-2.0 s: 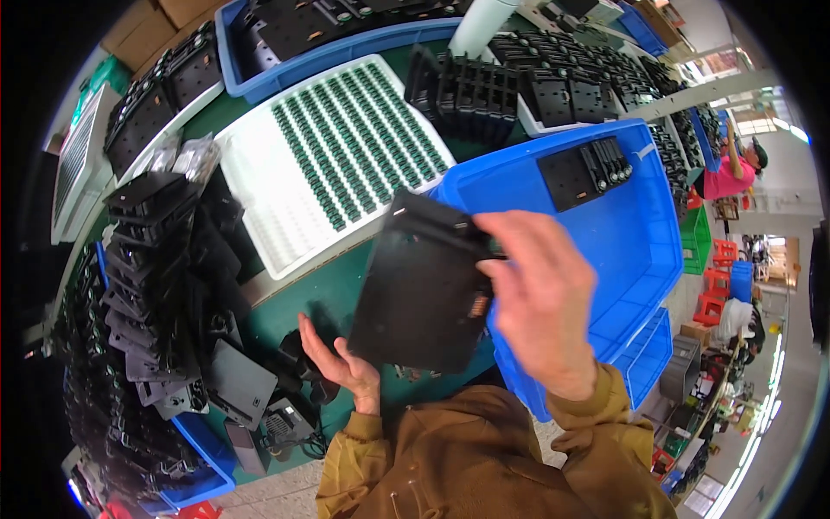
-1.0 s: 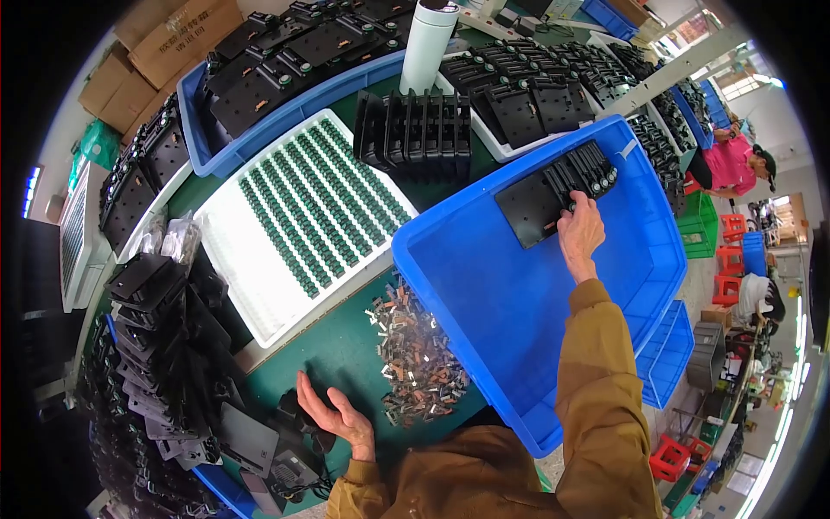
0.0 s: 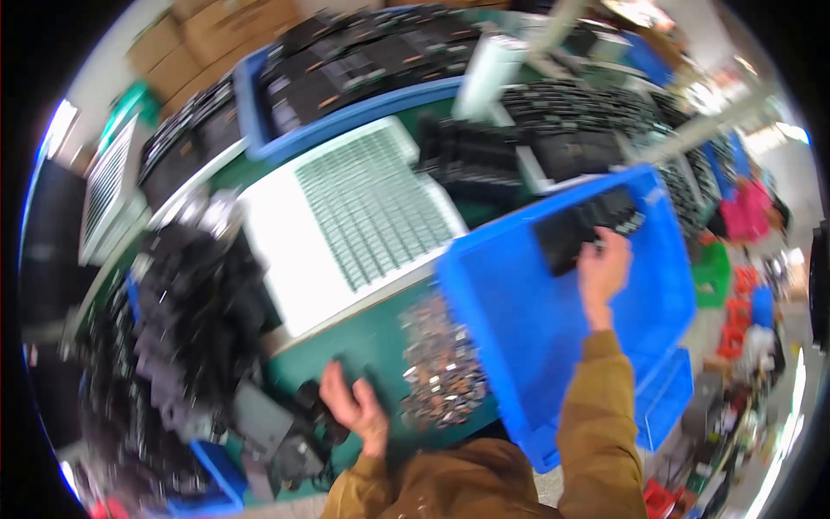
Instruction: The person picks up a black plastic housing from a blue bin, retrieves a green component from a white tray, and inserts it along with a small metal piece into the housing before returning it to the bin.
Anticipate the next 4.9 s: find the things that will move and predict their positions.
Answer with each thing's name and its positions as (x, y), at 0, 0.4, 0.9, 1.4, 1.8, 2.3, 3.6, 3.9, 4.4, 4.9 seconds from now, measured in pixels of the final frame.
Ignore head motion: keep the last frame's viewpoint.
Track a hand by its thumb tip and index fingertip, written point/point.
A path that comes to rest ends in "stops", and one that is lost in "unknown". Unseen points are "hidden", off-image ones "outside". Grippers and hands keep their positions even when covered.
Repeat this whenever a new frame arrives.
black plastic housing: (511, 166) (511, 166) (511, 166) (532, 161) (539, 157) (588, 114) (356, 363) (350, 359) (339, 362) (326, 366)
left hand: (360, 382)/(337, 364) (371, 378)/(349, 364) (368, 382)/(356, 363) (367, 380)/(355, 364) (367, 380)/(354, 364) (368, 379)/(356, 360) (376, 380)/(343, 364) (380, 378)/(351, 360) (379, 378)/(359, 357) (383, 376)/(361, 356)
right hand: (592, 247)/(601, 229) (437, 283)/(424, 258) (408, 263)/(400, 248) (531, 154)/(538, 149) (545, 157)/(549, 151) (629, 119)/(630, 105) (404, 330)/(398, 328) (409, 341)/(404, 333) (382, 320)/(379, 313) (349, 233)/(347, 228)

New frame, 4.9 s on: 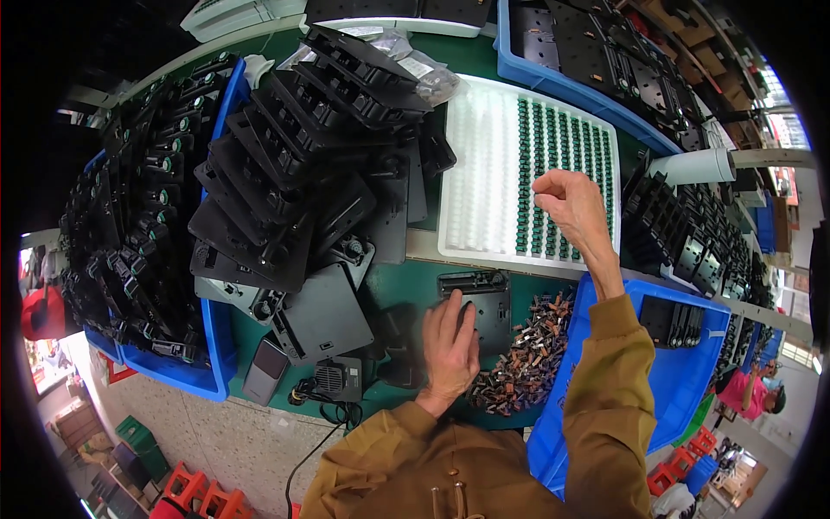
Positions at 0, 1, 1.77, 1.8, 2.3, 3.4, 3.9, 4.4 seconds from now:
round green component: hidden (522, 250) (533, 248) (535, 249) (521, 293) (486, 303) (479, 305) (499, 281)
left hand: (471, 336)/(472, 308) (471, 339)/(472, 311) (471, 338)/(474, 312) (472, 338)/(474, 312) (468, 340)/(477, 302) (453, 342)/(470, 307) stops
right hand: (542, 196)/(538, 188) (533, 251)/(534, 250) (540, 253)/(539, 248) (541, 250)/(541, 246) (527, 296)/(519, 279) (504, 287)/(498, 278) (484, 315)/(485, 301) (499, 288)/(501, 275)

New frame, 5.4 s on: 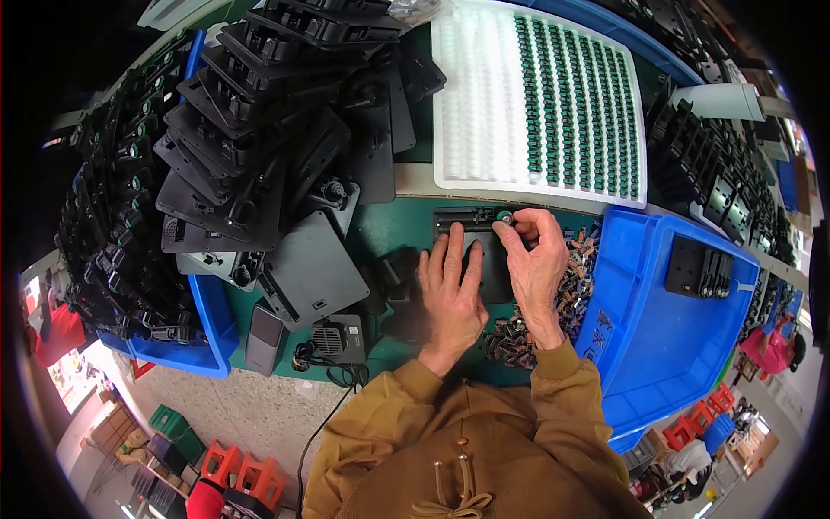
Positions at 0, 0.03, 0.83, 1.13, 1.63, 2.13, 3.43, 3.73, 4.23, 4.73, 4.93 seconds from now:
small copper and metal piece: hidden hidden hidden hidden hidden hidden (533, 266) (515, 255) (508, 252) stops
right hand: (501, 230)/(514, 219) (501, 231)/(514, 219) (509, 227)/(513, 213) (507, 228)/(512, 214) (502, 225)/(513, 218) (513, 227)/(510, 212) (539, 274)/(540, 264) (522, 266)/(525, 251) (512, 261)/(515, 253) (502, 262)/(508, 260) (502, 260)/(509, 261)

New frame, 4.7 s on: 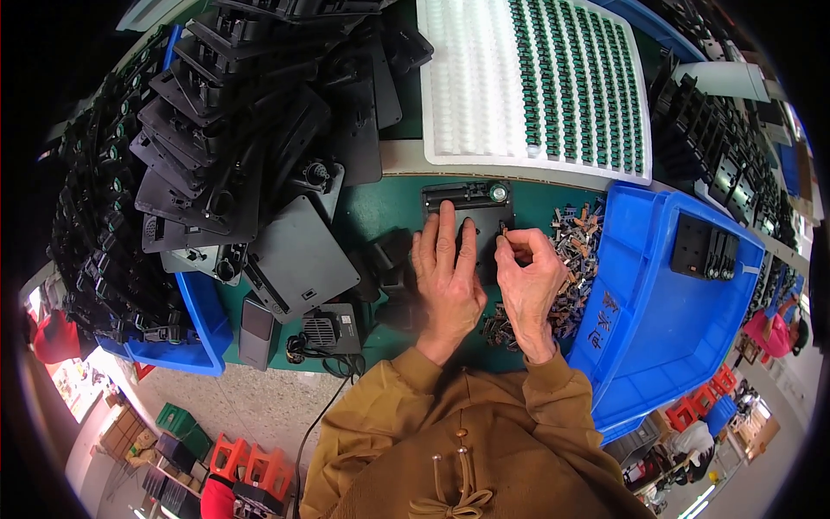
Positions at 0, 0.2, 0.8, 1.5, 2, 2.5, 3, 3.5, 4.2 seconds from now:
black plastic housing: (469, 232) (469, 232) (469, 232) (469, 232) (469, 232) (469, 232) (469, 232) (469, 232) (486, 245)
round green component: (499, 193) (499, 193) (499, 193) (499, 193) (499, 193) (499, 193) (499, 193) (499, 193) (529, 222)
small copper and metal piece: (502, 230) (503, 229) (504, 228) (491, 229) (504, 236) (504, 237) (504, 241) (505, 238) (512, 259)
left hand: (462, 263)/(468, 226) (462, 263)/(468, 226) (461, 263)/(468, 227) (463, 262)/(470, 227) (462, 264)/(469, 227) (465, 267)/(473, 226) (471, 266)/(473, 224) (464, 267)/(474, 235) (480, 288)/(449, 230)
right hand: (501, 241)/(508, 240) (501, 240)/(509, 240) (503, 237)/(510, 241) (501, 243)/(503, 218) (514, 246)/(510, 231) (517, 241)/(507, 228) (515, 243)/(509, 232) (514, 220)/(506, 179) (526, 233)/(526, 207)

